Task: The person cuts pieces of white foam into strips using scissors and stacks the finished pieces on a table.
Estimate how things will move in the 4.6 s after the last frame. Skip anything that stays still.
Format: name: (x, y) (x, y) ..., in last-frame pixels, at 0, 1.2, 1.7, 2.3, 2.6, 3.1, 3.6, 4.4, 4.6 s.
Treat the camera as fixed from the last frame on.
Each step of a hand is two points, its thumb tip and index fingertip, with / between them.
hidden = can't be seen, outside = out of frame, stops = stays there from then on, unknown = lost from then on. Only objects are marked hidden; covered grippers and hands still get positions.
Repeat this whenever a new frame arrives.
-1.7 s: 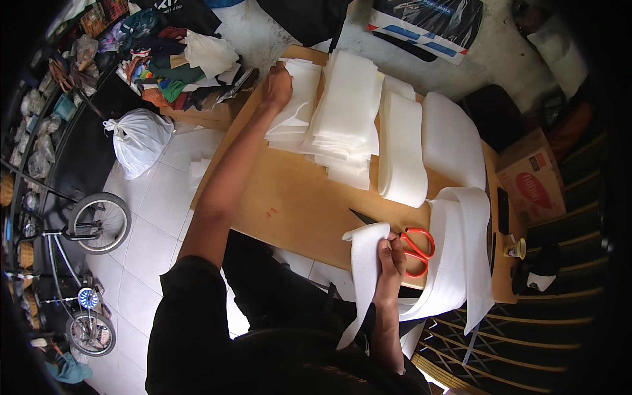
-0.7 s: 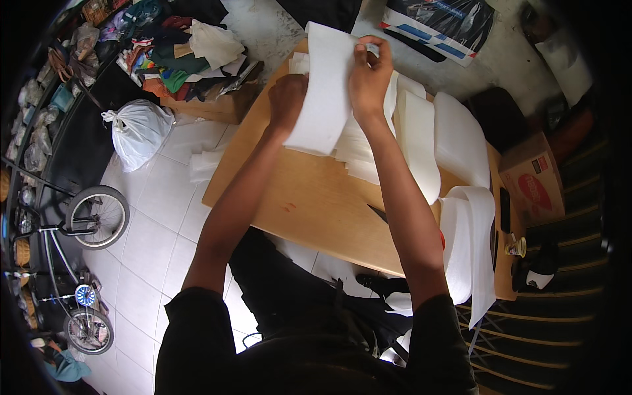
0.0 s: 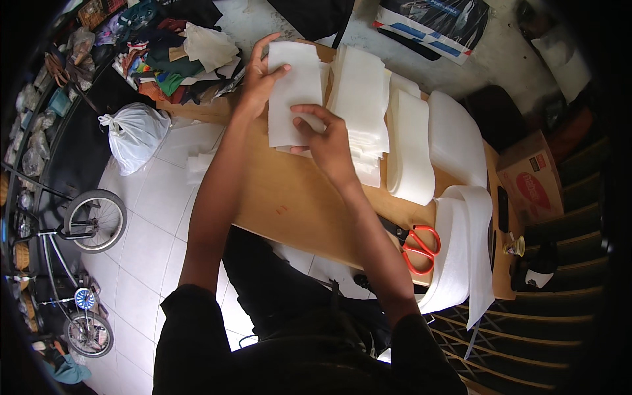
short white foam strip: (294, 94) (291, 110) (307, 101) (300, 98) stops
folded bundle of long white foam strips: (410, 144) (410, 144) (410, 144) (413, 139) (422, 152) (416, 202) (406, 230) (399, 262) (400, 262)
left hand: (292, 67)/(287, 41) (313, 95)/(310, 76) (313, 88)/(313, 77) (391, 187)/(410, 171) (392, 192)/(406, 173) (372, 259)/(397, 247) (376, 248)/(360, 215) (384, 268)/(363, 233) (386, 268)/(369, 234)
right hand: (298, 119)/(297, 107) (289, 214)/(287, 190) (389, 249)/(382, 232) (409, 266)/(412, 257) (413, 257)/(413, 247) (416, 225)/(412, 215) (403, 257)/(408, 234) (389, 278)/(410, 255) (388, 280)/(413, 256)

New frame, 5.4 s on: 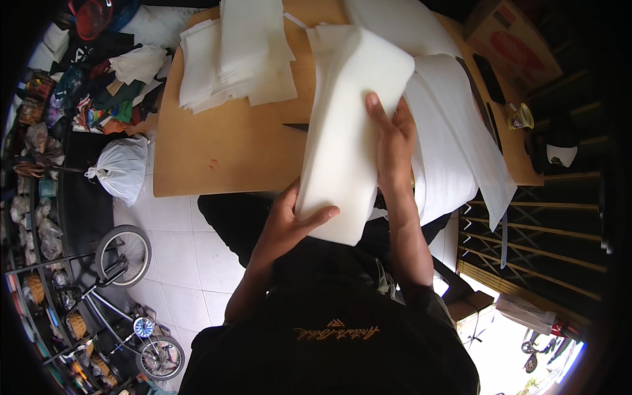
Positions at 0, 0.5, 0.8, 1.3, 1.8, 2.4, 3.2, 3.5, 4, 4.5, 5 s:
folded bundle of long white foam strips: (348, 138) (295, 105) (298, 112) (307, 114) (306, 118) (369, 158) (401, 248) (386, 214) (381, 186) (357, 149) (308, 139)
left hand: (336, 208)/(321, 170) (231, 155)/(219, 136) (219, 167)/(184, 144) (254, 165)/(227, 141) (304, 192)/(258, 134) (368, 230)/(340, 137) (380, 273)/(388, 226) (374, 267)/(294, 163) (360, 242)/(342, 194) (334, 178)/(324, 145) (287, 168)/(279, 129)
right hand: (369, 96)/(369, 91) (361, 73)/(356, 67) (351, 107)/(351, 83) (350, 104)/(343, 87) (346, 79)/(348, 79) (384, 198)/(386, 154) (392, 286)/(403, 230) (376, 259)/(404, 212) (382, 252)/(410, 170) (380, 106)/(386, 83) (347, 73)/(356, 55)

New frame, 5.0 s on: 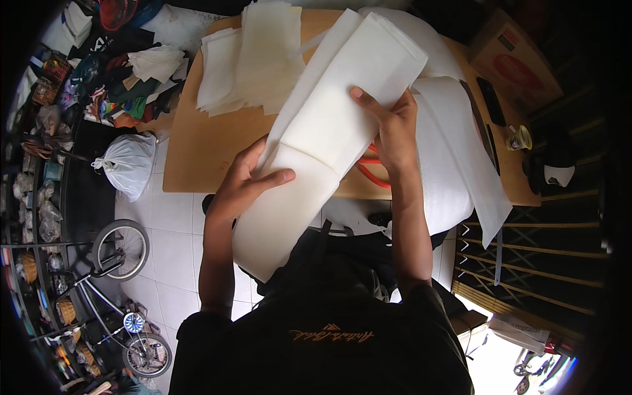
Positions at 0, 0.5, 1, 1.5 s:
folded bundle of long white foam strips: (316, 148) (312, 159) (291, 162) (279, 153)
left hand: (295, 174)/(289, 138) (294, 184)/(277, 129) (276, 192)/(262, 143) (265, 179)/(260, 154)
right hand: (355, 90)/(364, 75) (357, 85)/(359, 81) (336, 74)/(337, 71) (306, 38)/(312, 59)

